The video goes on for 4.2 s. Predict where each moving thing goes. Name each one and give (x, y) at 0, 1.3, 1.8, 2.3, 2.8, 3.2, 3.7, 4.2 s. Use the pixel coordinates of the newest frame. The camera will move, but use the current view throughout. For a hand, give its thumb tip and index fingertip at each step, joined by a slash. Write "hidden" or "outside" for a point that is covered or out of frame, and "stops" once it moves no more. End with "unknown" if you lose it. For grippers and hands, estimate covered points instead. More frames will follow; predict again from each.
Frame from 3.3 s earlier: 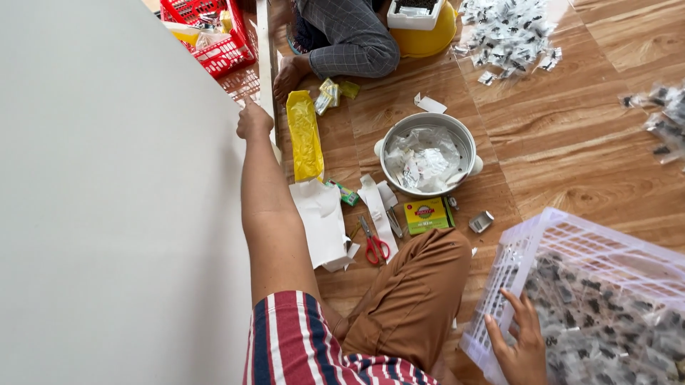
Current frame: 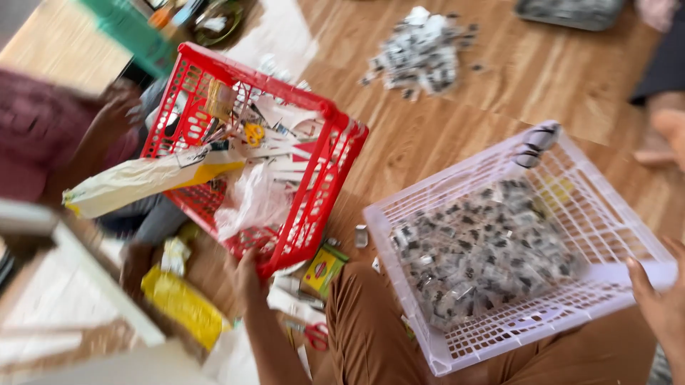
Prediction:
red plastic basket: (252, 160) (450, 240) (453, 277) (468, 276) (468, 283) (478, 276) (474, 287) (489, 264)
lavender plastic basket of packets: (514, 246) outside stops
bunch of white paper strips: (284, 150) (485, 255) (497, 252) (504, 224) (523, 228) (499, 236) (516, 203) (570, 154)
red card: hidden hidden hidden (526, 380) (526, 380) (526, 380) (568, 304) (609, 301)
left hand: (257, 247)/(249, 239) (377, 310)/(363, 268) (385, 322)/(374, 279) (391, 322)/(378, 276) (385, 326)/(388, 286) (397, 327)/(380, 273) (382, 301)/(351, 243) (377, 276)/(370, 259)
right hand: (639, 262)/(673, 241) (460, 244)/(486, 186) (467, 226)/(484, 216) (481, 218)/(490, 209) (479, 223)/(493, 209) (462, 243)/(488, 211) (498, 220)/(507, 200) (556, 162)/(554, 176)

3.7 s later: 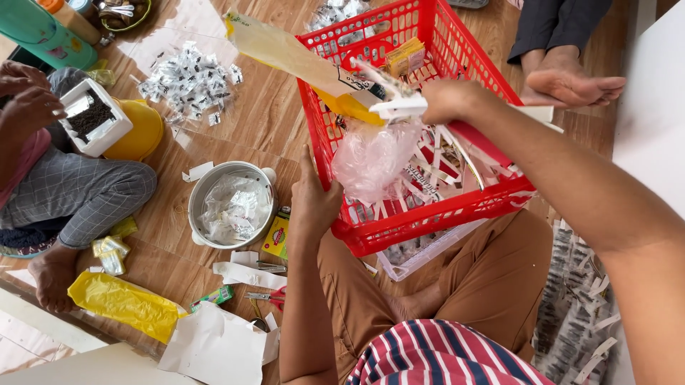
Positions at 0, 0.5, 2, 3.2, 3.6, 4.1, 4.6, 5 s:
red plastic basket: (412, 123) (422, 126) (273, 204) (161, 249) (135, 248) (135, 267) (119, 272) (114, 279)
bunch of white paper strips: (439, 107) (470, 42) (479, 51) (309, 157) stops
handful of white paper strips: hidden hidden (346, 194) (346, 194) (240, 211) (213, 190) (232, 193) (218, 200)
red card: (478, 142) (498, 129) (410, 220) stops
left hand: (343, 185)/(310, 146) (336, 180)/(328, 169) (184, 284)/(162, 263) (153, 343)/(127, 330) (160, 331)/(139, 322) (162, 338)/(141, 328) stops
right hand: (427, 126)/(432, 115) (461, 57)/(461, 72) (510, 86)/(504, 90) (222, 181)/(223, 177) (231, 209)/(231, 201) (219, 207)/(227, 192) (245, 207)/(245, 195) (220, 219)/(229, 207)

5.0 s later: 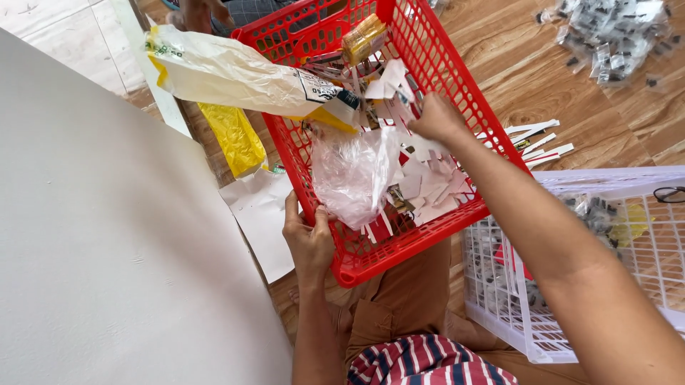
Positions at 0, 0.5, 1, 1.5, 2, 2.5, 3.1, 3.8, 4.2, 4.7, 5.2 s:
red plastic basket: (377, 134) (389, 136) (393, 133) (363, 130) (255, 51) (273, 41) (237, 52) (185, 67) stops
lavender plastic basket of packets: (589, 262) (589, 262) (589, 262) (589, 262) (589, 262) (606, 268) (587, 262) stops
handful of white paper strips: (407, 107) (413, 131) (412, 115) (550, 115) (539, 122) (522, 118) stops
red card: (514, 260) (514, 260) (514, 260) (514, 260) (514, 260) (514, 260) (514, 260) (579, 281) (230, 132) (228, 154) (228, 154)
left hand: (320, 208)/(305, 182) (321, 209)/(308, 183) (326, 208)/(313, 182) (283, 188)/(271, 164) (184, 128)/(179, 120) (218, 96)/(204, 80) (549, 128)/(564, 117) (565, 244)/(593, 225) (263, 141)/(240, 128) (365, 196)/(357, 195) (376, 196)/(350, 182)
right hand: (409, 131)/(422, 126) (405, 145)/(422, 134) (398, 120)/(413, 127) (540, 38)/(530, 44) (574, 88)/(566, 108) outside (672, 268)/outside (603, 274)/(581, 243) (599, 281)/(596, 252) (610, 294)/(620, 269) (631, 326)/(641, 305)

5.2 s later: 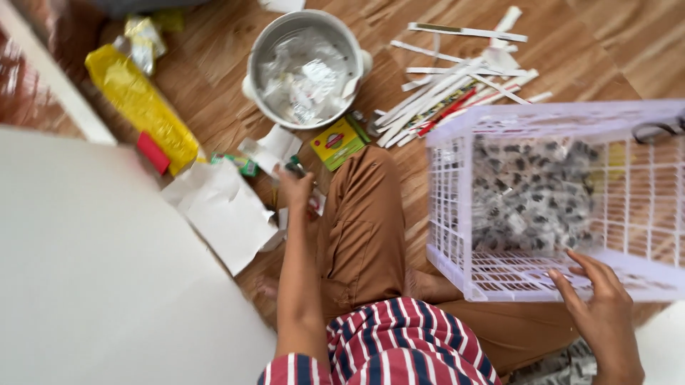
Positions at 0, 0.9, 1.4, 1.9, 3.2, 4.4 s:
small teal stapler: (294, 169) (403, 69) (442, 198) (498, 231) (555, 186) (534, 176)
white and red paper strip: hidden (441, 25) (575, 183) (652, 255) (661, 265) (673, 220)
left hand: (308, 175)/(279, 165) (436, 65)/(436, 64) (516, 232)/(517, 218) (589, 288)/(581, 282) outside (655, 230)/(664, 229)
right hand: (551, 277)/(565, 252) (514, 253)/(515, 246) (596, 168)/(607, 159) outside outside outside/(670, 218)

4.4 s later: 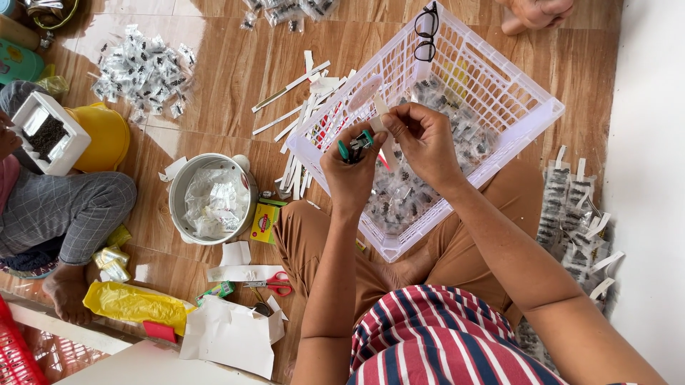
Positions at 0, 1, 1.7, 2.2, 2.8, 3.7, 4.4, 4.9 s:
lavender plastic basket of packets: (426, 130) (426, 130) (426, 130) (426, 130) (411, 144) (407, 155) stops
small teal stapler: (355, 145) (313, 164) (271, 130) (330, 137) (332, 127) (328, 156) (360, 126) (333, 116)
white and red paper strip: (380, 123) (369, 139) (322, 134) (341, 107) (340, 93) (368, 127) (376, 82) (344, 68)
left hand: (382, 135)/(378, 132) (344, 141)/(339, 141) (298, 115)/(302, 116) (356, 135)/(352, 135) (345, 126)/(341, 128) (329, 169)/(331, 162) (359, 133)/(358, 117) (354, 109)/(350, 106)
right hand: (381, 115)/(381, 122) (386, 108)/(385, 113) (369, 193)/(361, 191) (388, 215)/(383, 187) (434, 255)/(405, 256) (394, 192)/(403, 171) (371, 159)/(381, 132) (431, 129)/(442, 124)

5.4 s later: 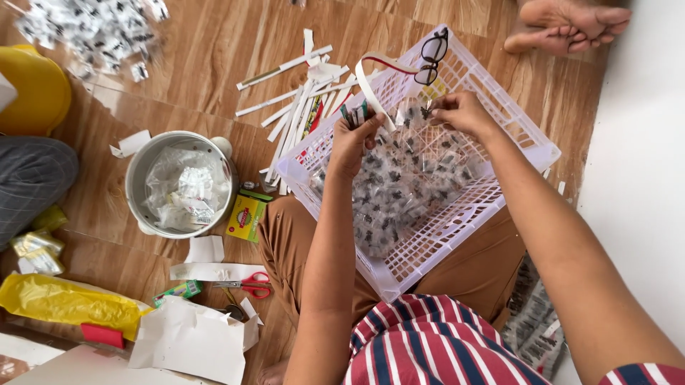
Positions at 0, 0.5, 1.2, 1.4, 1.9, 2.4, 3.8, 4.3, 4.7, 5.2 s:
small teal stapler: (355, 114) (383, 140) (376, 142) stops
white and red paper strip: (366, 73) (402, 96) (394, 99) (379, 104) (412, 111) (409, 120) (386, 120) stops
small clear packet with dark contents: (421, 112) (418, 138) (438, 123) (438, 125) (425, 128) (401, 160) (411, 159) (408, 165) stops
left hand: (385, 115)/(380, 115) (417, 143)/(407, 138) (401, 140)/(392, 140) (399, 144)/(390, 140) (401, 144)/(393, 152) (398, 146)/(397, 146) (407, 153)/(398, 152) (400, 151)/(392, 152) stops
right hand: (433, 116)/(429, 108) (427, 137)/(413, 135) (429, 137)/(432, 128) (425, 144)/(428, 134) (418, 144)/(419, 140) (402, 157)/(403, 153) (402, 161)/(405, 156) (406, 160)/(408, 159) stops

